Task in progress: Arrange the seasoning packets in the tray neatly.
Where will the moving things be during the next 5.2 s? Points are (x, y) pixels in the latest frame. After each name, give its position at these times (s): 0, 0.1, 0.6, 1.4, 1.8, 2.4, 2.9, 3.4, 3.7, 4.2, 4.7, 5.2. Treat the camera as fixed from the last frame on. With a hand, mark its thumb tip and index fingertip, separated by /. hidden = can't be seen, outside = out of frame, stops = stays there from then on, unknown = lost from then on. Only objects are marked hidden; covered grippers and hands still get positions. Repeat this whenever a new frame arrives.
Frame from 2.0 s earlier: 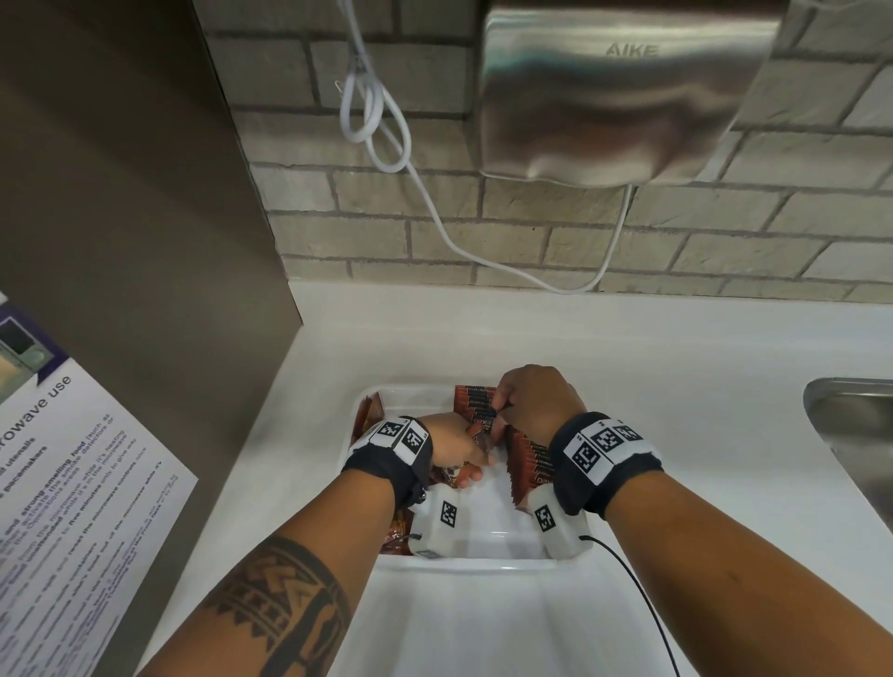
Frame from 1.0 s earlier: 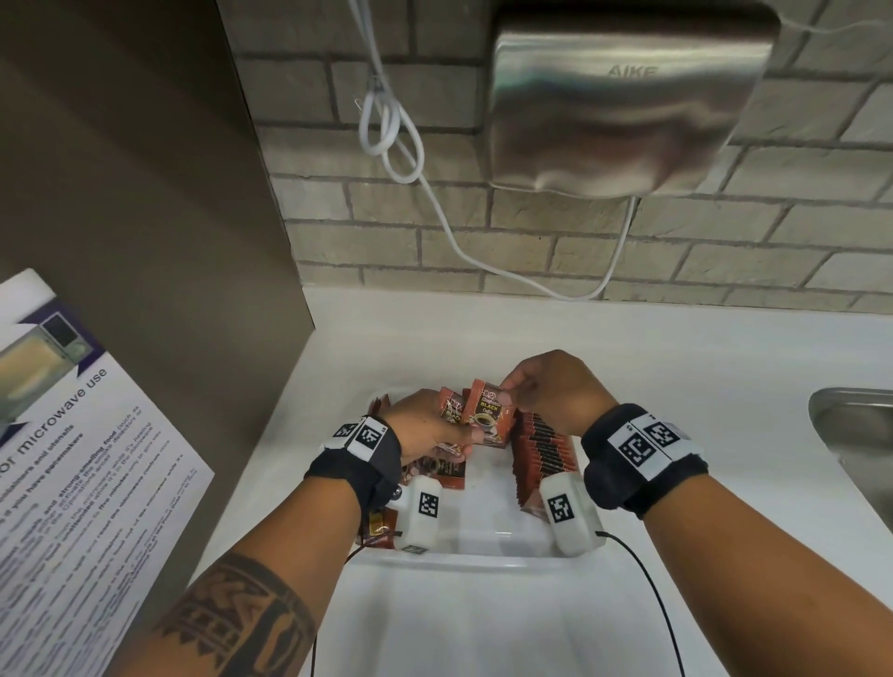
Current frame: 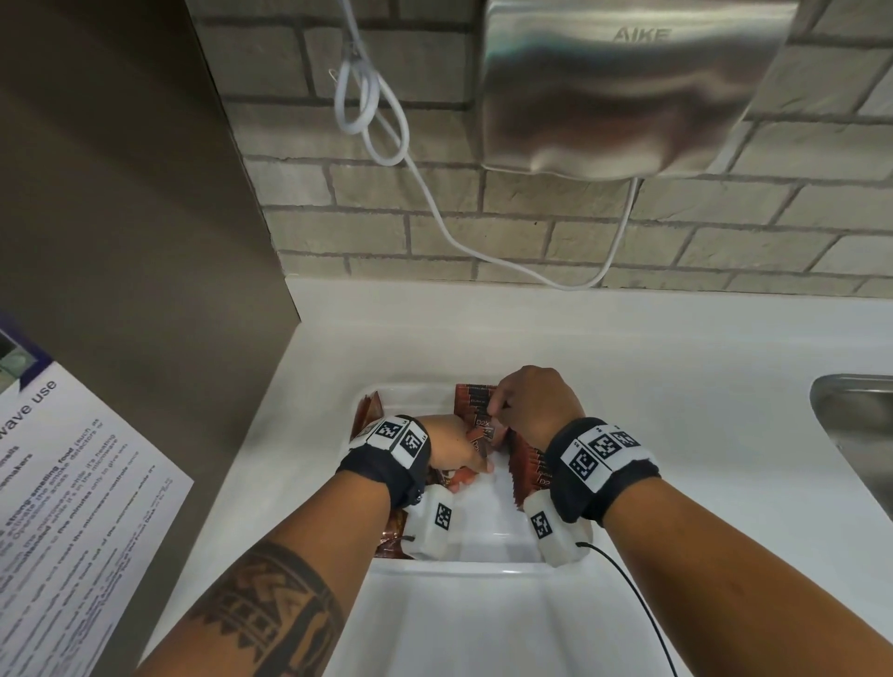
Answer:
orange and black seasoning packet: hidden hidden (453, 473) (477, 423) (481, 431) (486, 436) (487, 436) (492, 443) (492, 443) hidden hidden hidden
orange and black seasoning packet: hidden hidden hidden hidden hidden hidden hidden (475, 403) (477, 398) (487, 437) stops
left hand: (495, 465)/(470, 484) (495, 464)/(470, 481) (485, 462)/(480, 468) (490, 454)/(477, 444) (470, 472)/(448, 473) (491, 472)/(475, 477) (481, 475)/(477, 480) (485, 441)/(486, 425) (490, 422)/(478, 428) (480, 479)/(488, 478) (487, 471)/(491, 469) (490, 474)/(490, 478)
right hand: (504, 422)/(492, 425) (505, 420)/(493, 422) (512, 401)/(498, 406) (502, 403)/(494, 410) (511, 411)/(496, 427) (507, 424)/(496, 430) (510, 418)/(497, 426) (500, 395)/(499, 399) (500, 385)/(496, 390) (506, 428)/(501, 437) (507, 423)/(496, 429) (504, 431)/(499, 426)

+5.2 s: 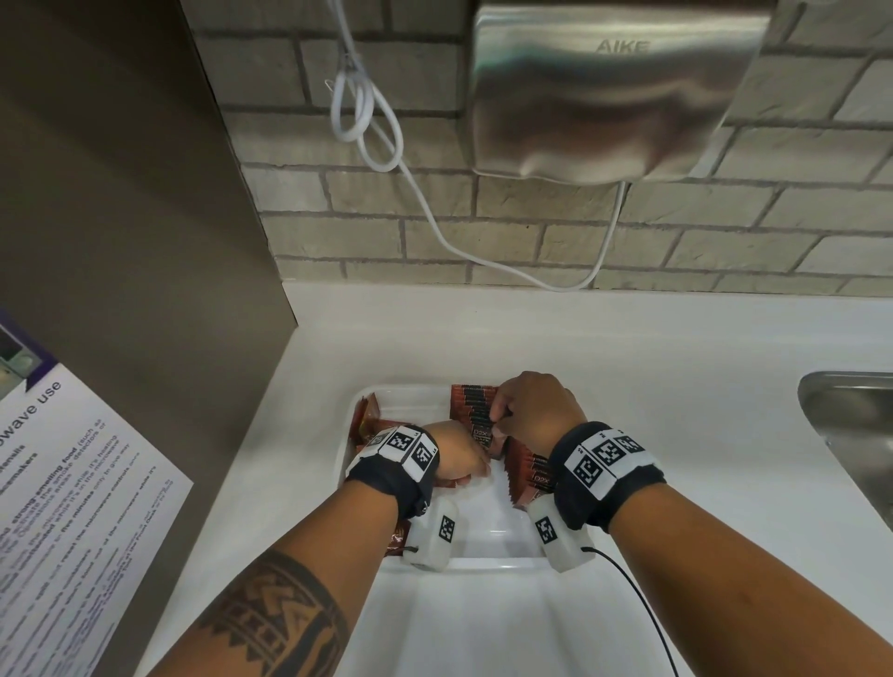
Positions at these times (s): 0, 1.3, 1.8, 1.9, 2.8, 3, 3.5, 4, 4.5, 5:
bunch of orange seasoning packets: hidden (392, 519) (385, 527) (386, 527) (408, 510) (417, 509) (444, 482) (444, 408) (471, 411) (457, 399)
left hand: (485, 472)/(486, 476) (396, 446)/(401, 438) (387, 445)/(405, 423) (385, 450)/(407, 421) (380, 449)/(388, 432) (402, 438)/(391, 429) (400, 435)/(398, 430) (441, 375)/(451, 338) (468, 412)/(469, 364) (439, 377)/(453, 362)
right hand: (499, 430)/(493, 425) (434, 483)/(448, 492) (379, 509)/(394, 506) (377, 511)/(391, 505) (411, 501)/(433, 503) (421, 502)/(446, 498) (442, 476)/(466, 477) (453, 390)/(462, 391) (492, 377)/(498, 373) (497, 408)/(489, 400)

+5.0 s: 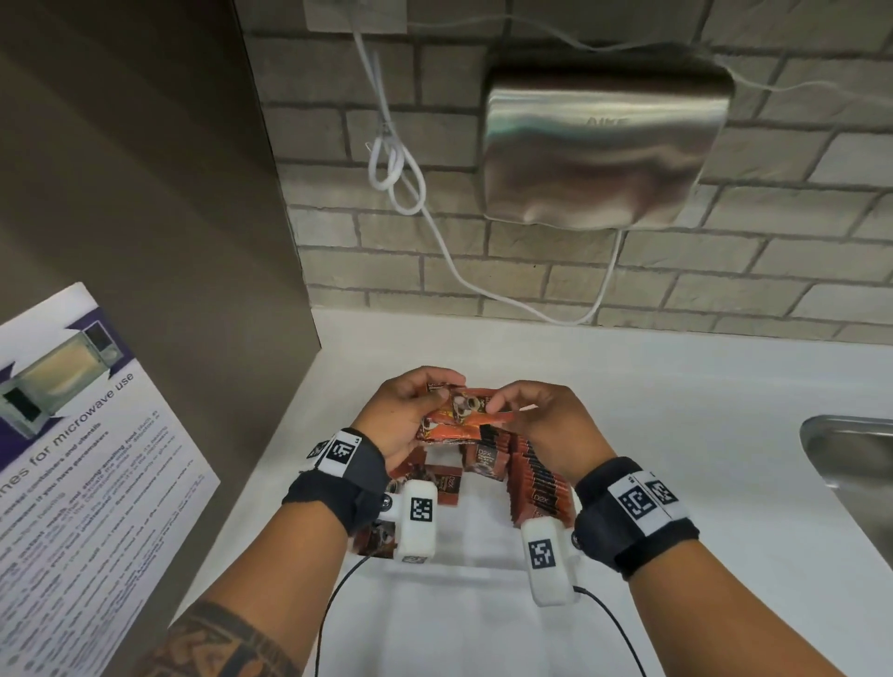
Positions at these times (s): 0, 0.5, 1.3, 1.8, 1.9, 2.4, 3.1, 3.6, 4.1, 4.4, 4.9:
bunch of orange seasoning packets: (462, 415) (451, 422) (458, 416) (434, 418) (436, 419) (453, 411) (456, 406) (465, 400) (466, 404) (462, 401) (449, 395)
left hand: (447, 394)/(460, 381) (453, 398)/(456, 382) (452, 426)/(457, 391) (430, 387)/(450, 389) (440, 407)/(456, 394) (467, 415)/(460, 395) (462, 390)/(462, 383) (453, 411)/(455, 374) (448, 400)/(457, 386) (444, 394)/(449, 377) (439, 394)/(430, 362)
right hand: (498, 424)/(490, 414) (472, 380)/(467, 382) (471, 397)/(475, 392) (438, 407)/(438, 394) (440, 418)/(449, 390) (479, 392)/(492, 378) (453, 414)/(466, 386) (479, 391)/(485, 377) (481, 398)/(486, 369) (464, 392)/(479, 365) (455, 390)/(462, 366)

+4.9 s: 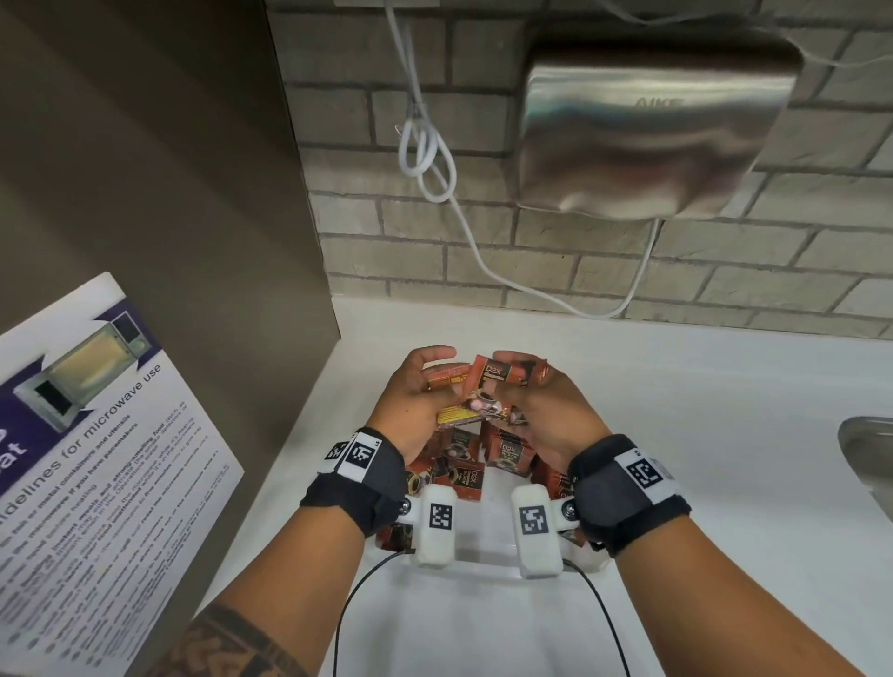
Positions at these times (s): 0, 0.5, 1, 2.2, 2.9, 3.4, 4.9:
bunch of orange seasoning packets: (477, 391) (472, 390) (489, 375) (488, 407) (483, 414) (473, 411) (495, 494)
orange and black seasoning packet: hidden hidden hidden hidden (483, 407) (495, 411) (516, 455)
left hand: (468, 390)/(458, 356) (475, 390)/(470, 360) (476, 359)/(485, 394) (506, 443)/(517, 367) (504, 421)/(516, 402) (517, 439)/(513, 403) (515, 494)/(498, 497)
right hand: (485, 386)/(491, 361) (475, 393)/(472, 378) (468, 387)/(492, 361) (490, 405)/(485, 412) (513, 390)/(517, 373) (507, 388)/(506, 390) (529, 444)/(521, 446)

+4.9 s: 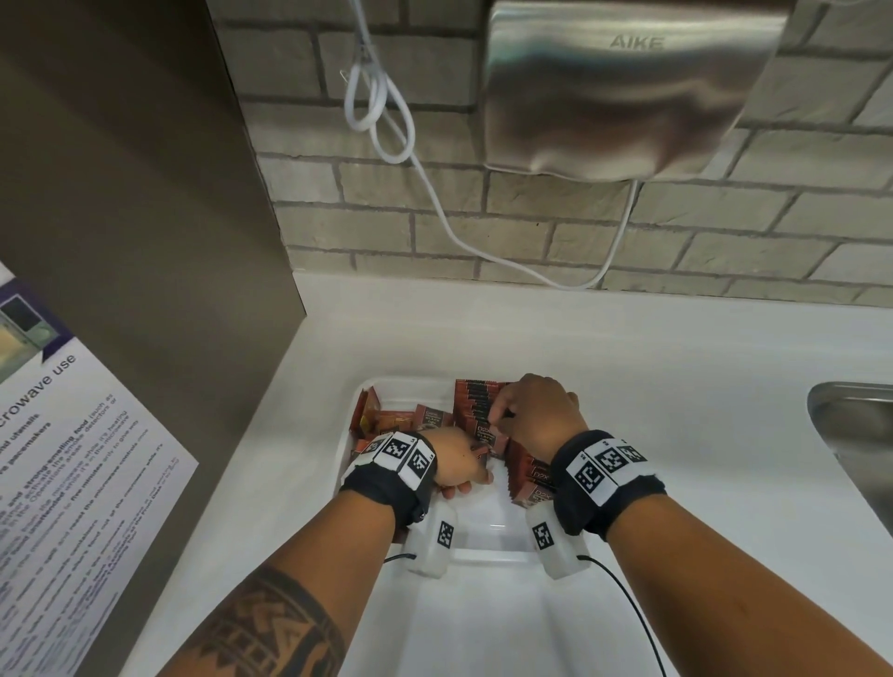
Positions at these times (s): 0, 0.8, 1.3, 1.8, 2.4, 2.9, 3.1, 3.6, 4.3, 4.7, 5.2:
bunch of orange seasoning packets: (467, 475) (454, 427) (440, 400) (449, 448) (456, 479) (461, 480) (464, 479) (463, 479) (452, 424) (415, 428) (465, 483)
orange and black seasoning packet: hidden (464, 417) (469, 393) (481, 434) (488, 440) (489, 441) (490, 441) (487, 443) hidden hidden hidden
orange and black seasoning packet: hidden hidden hidden hidden hidden hidden hidden hidden (468, 423) (482, 429) (486, 451)
left hand: (488, 474)/(471, 478) (486, 441)/(485, 433) (481, 420)/(479, 408) (460, 472)/(433, 481) (479, 479)/(463, 484) (473, 481)/(464, 483) (475, 484)/(466, 485) (481, 482)/(470, 488) (485, 437)/(489, 422) (434, 456)/(412, 462) (486, 490)/(466, 496)
right hand: (501, 422)/(493, 426) (478, 415)/(480, 407) (483, 374)/(489, 375) (495, 418)/(484, 428) (495, 426)/(486, 436) (503, 410)/(489, 420) (501, 408)/(488, 414) (505, 429)/(491, 432) (482, 411)/(483, 407) (506, 404)/(497, 411) (498, 427)/(496, 435)

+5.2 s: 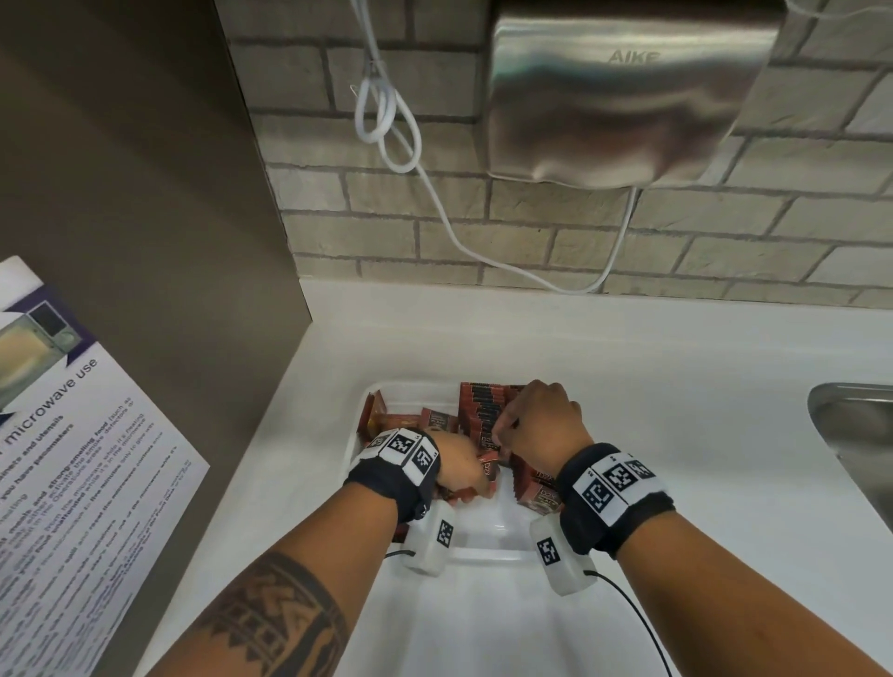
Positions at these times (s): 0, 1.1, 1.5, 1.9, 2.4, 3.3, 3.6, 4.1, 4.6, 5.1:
bunch of orange seasoning packets: (472, 484) (469, 480) (468, 482) (459, 472) (466, 434) (468, 488) (469, 486) (460, 486) hidden hidden
orange and black seasoning packet: hidden hidden hidden (478, 435) (478, 421) (494, 458) (494, 455) (490, 454) hidden hidden
left hand: (492, 490)/(473, 497) (493, 483)/(478, 491) (492, 482)/(472, 492) (487, 469)/(496, 464) (493, 454)/(499, 437) (488, 485)/(473, 495) (490, 487)/(478, 492) (473, 493)/(481, 487) (487, 470)/(501, 460) (484, 475)/(478, 470)
right hand: (504, 428)/(501, 437) (513, 437)/(502, 432) (515, 431)/(505, 431) (511, 419)/(500, 422) (496, 403)/(495, 408) (511, 444)/(503, 449) (506, 447)/(505, 445) (509, 441)/(506, 436) (500, 422)/(499, 426) (517, 417)/(508, 428)

